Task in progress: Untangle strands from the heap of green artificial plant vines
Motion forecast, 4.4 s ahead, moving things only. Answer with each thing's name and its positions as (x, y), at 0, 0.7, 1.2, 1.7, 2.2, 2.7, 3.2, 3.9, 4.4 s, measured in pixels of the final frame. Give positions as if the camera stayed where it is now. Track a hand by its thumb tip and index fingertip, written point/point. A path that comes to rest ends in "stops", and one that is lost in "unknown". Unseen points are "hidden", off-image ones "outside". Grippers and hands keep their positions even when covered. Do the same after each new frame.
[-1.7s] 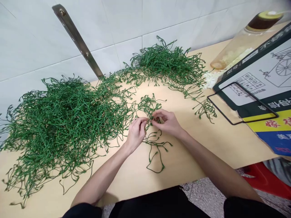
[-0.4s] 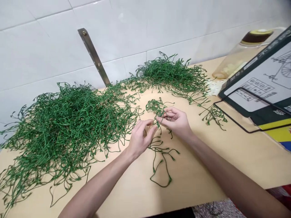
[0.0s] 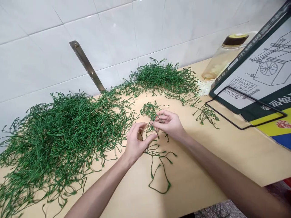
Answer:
left hand: (155, 135)/(147, 126) (145, 128)/(144, 126) (150, 132)/(149, 127) (150, 131)/(148, 127) (148, 130)/(148, 129) (145, 126)/(143, 124) (146, 126)/(138, 117) (147, 128)/(141, 123) (140, 126)/(140, 123)
right hand: (149, 125)/(155, 118) (148, 127)/(152, 120) (150, 122)/(154, 117) (150, 123)/(154, 118) (150, 124)/(154, 119) (148, 128)/(155, 122) (149, 125)/(159, 120) (148, 128)/(158, 125) (151, 121)/(154, 122)

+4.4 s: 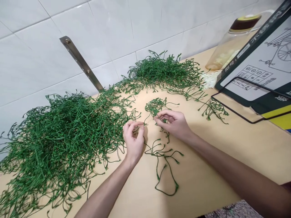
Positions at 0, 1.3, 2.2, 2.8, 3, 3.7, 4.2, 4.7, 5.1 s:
left hand: (142, 125)/(141, 122) (151, 125)/(146, 122) (149, 124)/(145, 127) (145, 124)/(141, 126) (144, 123)/(140, 125) (148, 124)/(139, 121) (147, 127)/(132, 123) (146, 125)/(132, 123) (151, 125)/(145, 123)
right hand: (154, 120)/(157, 120) (149, 128)/(148, 124) (152, 123)/(149, 120) (151, 124)/(148, 123) (151, 124)/(149, 123) (154, 120)/(153, 122) (155, 121)/(154, 122) (154, 121)/(154, 122) (154, 119)/(150, 120)

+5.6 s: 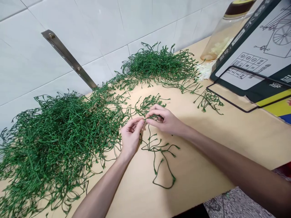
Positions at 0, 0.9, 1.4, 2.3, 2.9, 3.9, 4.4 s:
left hand: (146, 121)/(143, 120) (148, 124)/(133, 112) (145, 121)/(136, 119) (140, 121)/(144, 127) (137, 122)/(146, 121) (144, 122)/(144, 122) (140, 122)/(142, 120)

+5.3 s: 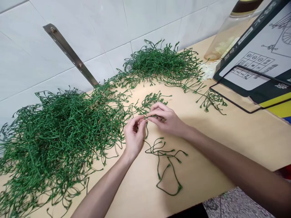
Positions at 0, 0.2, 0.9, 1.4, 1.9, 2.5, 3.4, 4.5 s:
left hand: (145, 120)/(143, 117) (143, 121)/(143, 115) (144, 125)/(146, 117) (143, 121)/(141, 115) (152, 125)/(147, 118) (150, 123)/(146, 122) (147, 122)/(142, 118) (144, 120)/(142, 117)

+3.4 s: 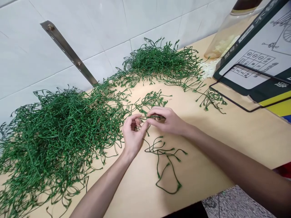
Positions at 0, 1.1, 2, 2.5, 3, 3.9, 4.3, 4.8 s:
left hand: (147, 121)/(142, 117) (144, 119)/(142, 116) (151, 123)/(147, 115) (142, 120)/(147, 118) (148, 124)/(150, 115) (147, 122)/(147, 118) (153, 124)/(148, 119) (152, 124)/(146, 121)

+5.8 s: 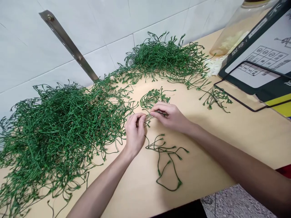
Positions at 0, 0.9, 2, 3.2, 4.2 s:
small tangle of green artificial vine strands: (151, 106) (151, 106) (151, 107) (153, 106) (149, 114)
left hand: (143, 116)/(146, 118) (144, 115)/(148, 124) (144, 114)/(142, 113) (149, 118)/(143, 114) (147, 118)/(144, 111)

